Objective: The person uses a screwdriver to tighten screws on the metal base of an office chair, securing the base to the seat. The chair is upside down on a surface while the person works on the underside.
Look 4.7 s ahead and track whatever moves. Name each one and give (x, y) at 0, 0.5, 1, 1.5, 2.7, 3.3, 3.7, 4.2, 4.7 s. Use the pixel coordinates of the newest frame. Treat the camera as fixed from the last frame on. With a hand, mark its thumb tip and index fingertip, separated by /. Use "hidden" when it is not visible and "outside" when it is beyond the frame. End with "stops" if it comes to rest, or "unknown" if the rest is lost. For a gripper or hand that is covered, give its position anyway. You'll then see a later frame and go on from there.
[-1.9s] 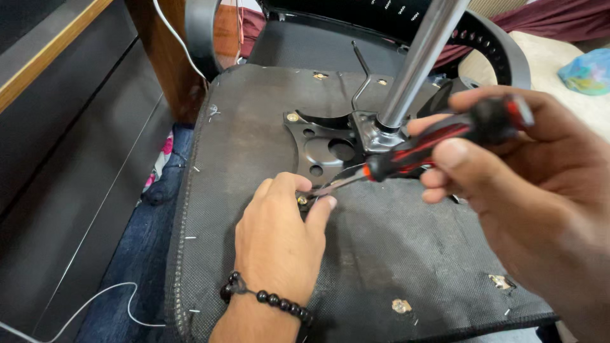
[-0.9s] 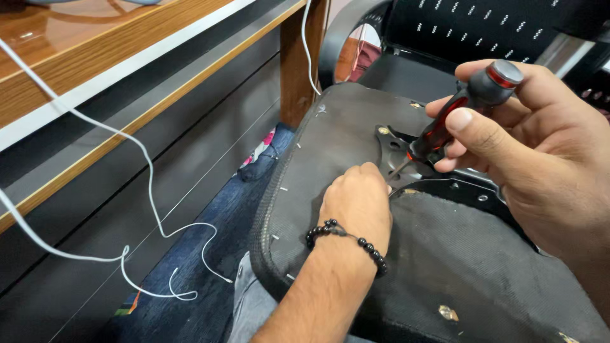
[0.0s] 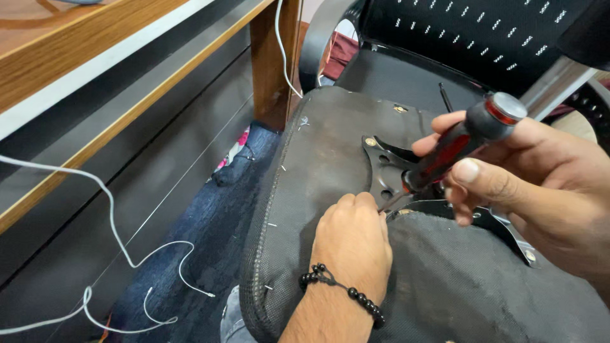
red and black screwdriver: (446, 154) (448, 154) (472, 149) (462, 152) (445, 148) (440, 154) (457, 150) (456, 162) (463, 162)
left hand: (384, 216)/(371, 217) (404, 210)/(383, 211) (417, 210)/(382, 220) (414, 221)/(364, 195) (390, 226)/(358, 189) (427, 279)/(429, 269) (430, 247)/(403, 257) (384, 235)/(382, 210) (393, 217)/(385, 214)
right hand: (467, 168)/(443, 131) (443, 155)/(434, 136) (537, 76)/(495, 116) (530, 67)/(484, 97) (508, 92)/(468, 79) (499, 118)/(448, 80) (538, 84)/(474, 95) (520, 64)/(452, 123) (507, 74)/(478, 118)

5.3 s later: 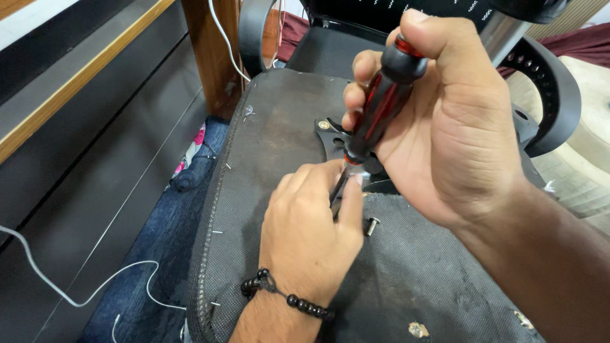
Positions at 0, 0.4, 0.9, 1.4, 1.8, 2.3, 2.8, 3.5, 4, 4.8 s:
red and black screwdriver: (377, 112) (367, 121) (404, 163) (411, 149) (395, 125) (377, 114) (370, 124) (373, 117) (376, 128) (389, 136)
left hand: (358, 175)/(344, 165) (358, 180)/(346, 193) (374, 192)/(362, 196) (373, 191)/(362, 188) (365, 176)/(357, 181) (361, 170)/(347, 183) (361, 175)/(348, 182) (361, 172)/(344, 192) (363, 175)/(347, 188) (360, 183)/(349, 183)
right hand: (426, 23)/(394, 50) (423, 28)/(371, 41) (458, 28)/(437, 126) (465, 11)/(433, 138) outside/(392, 84) (428, 63)/(408, 26) (387, 105)/(389, 39) (390, 124)/(409, 42) (382, 112)/(413, 49) (400, 113)/(446, 50)

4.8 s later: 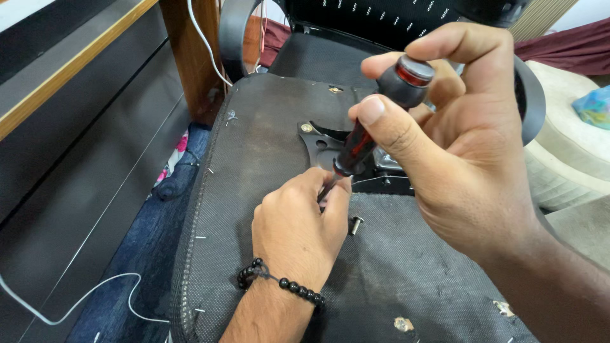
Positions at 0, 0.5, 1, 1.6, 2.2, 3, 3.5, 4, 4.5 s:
red and black screwdriver: (367, 135) (379, 145) (376, 129) (370, 133) (358, 126) (375, 147) (352, 126) (359, 131) (372, 125)
left hand: (343, 183)/(333, 183) (353, 175)/(341, 175) (347, 176)/(340, 173) (345, 180)/(342, 172) (340, 172)/(334, 179) (350, 181)/(344, 180) (341, 176)/(333, 185) (340, 182)/(338, 176) (344, 180)/(342, 170)
right hand: (377, 112)/(418, 50) (369, 89)/(450, 66) (388, 108)/(394, 55) (386, 115)/(389, 48) (378, 115)/(373, 46) (355, 111)/(393, 144) (355, 137)/(352, 98) (378, 137)/(356, 91) (382, 124)/(367, 70)

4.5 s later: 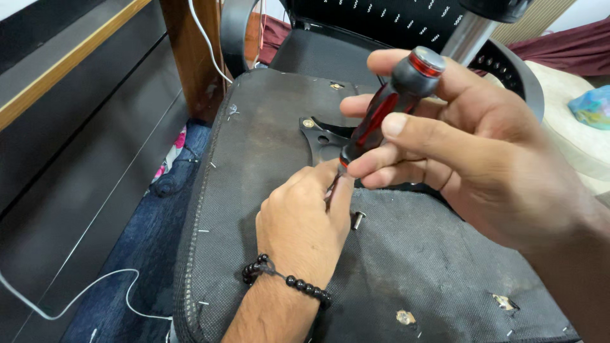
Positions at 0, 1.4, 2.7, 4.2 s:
left hand: (348, 176)/(345, 166) (354, 176)/(337, 174) (346, 173)/(343, 165) (350, 172)/(339, 180)
right hand: (390, 117)/(374, 64) (393, 107)/(382, 84) (419, 62)/(414, 51) (382, 111)/(429, 45)

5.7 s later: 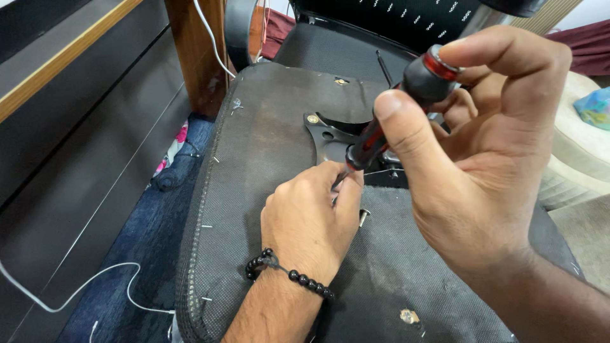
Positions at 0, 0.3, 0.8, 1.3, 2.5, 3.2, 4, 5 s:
red and black screwdriver: (381, 131) (382, 121) (376, 114) (377, 119) (385, 127) (384, 122) (406, 117) (397, 117)
left hand: (356, 172)/(347, 175) (356, 169)/(343, 179) (352, 168)/(343, 180) (355, 171)/(343, 179) (355, 171)/(343, 190) (356, 172)/(345, 180) (365, 169)/(353, 172) (361, 167)/(347, 176)
right hand: (398, 112)/(458, 63) (423, 106)/(461, 52) (404, 89)/(438, 37) (398, 111)/(447, 45) (453, 100)/(454, 65) (449, 59)/(429, 49) (506, 8)/(420, 81) (484, 32)/(407, 91)

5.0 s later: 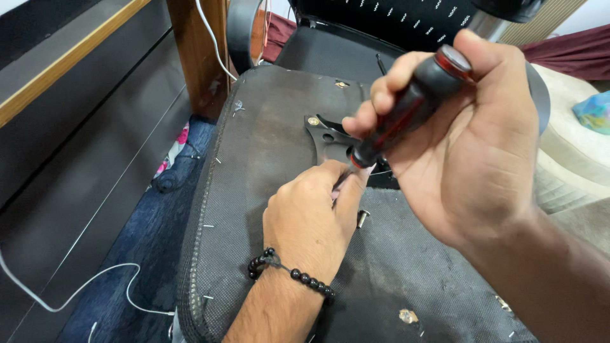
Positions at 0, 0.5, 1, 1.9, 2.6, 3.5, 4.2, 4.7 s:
red and black screwdriver: (398, 119) (376, 113) (377, 113) (398, 119) (383, 123) (400, 124) (396, 139) (390, 124)
right hand: (483, 37)/(408, 94) (432, 39)/(387, 71) (403, 81)/(370, 54) (363, 113)/(377, 122) (384, 102)/(388, 82) (388, 124)/(370, 94) (388, 118)/(386, 86) (384, 113)/(393, 106)

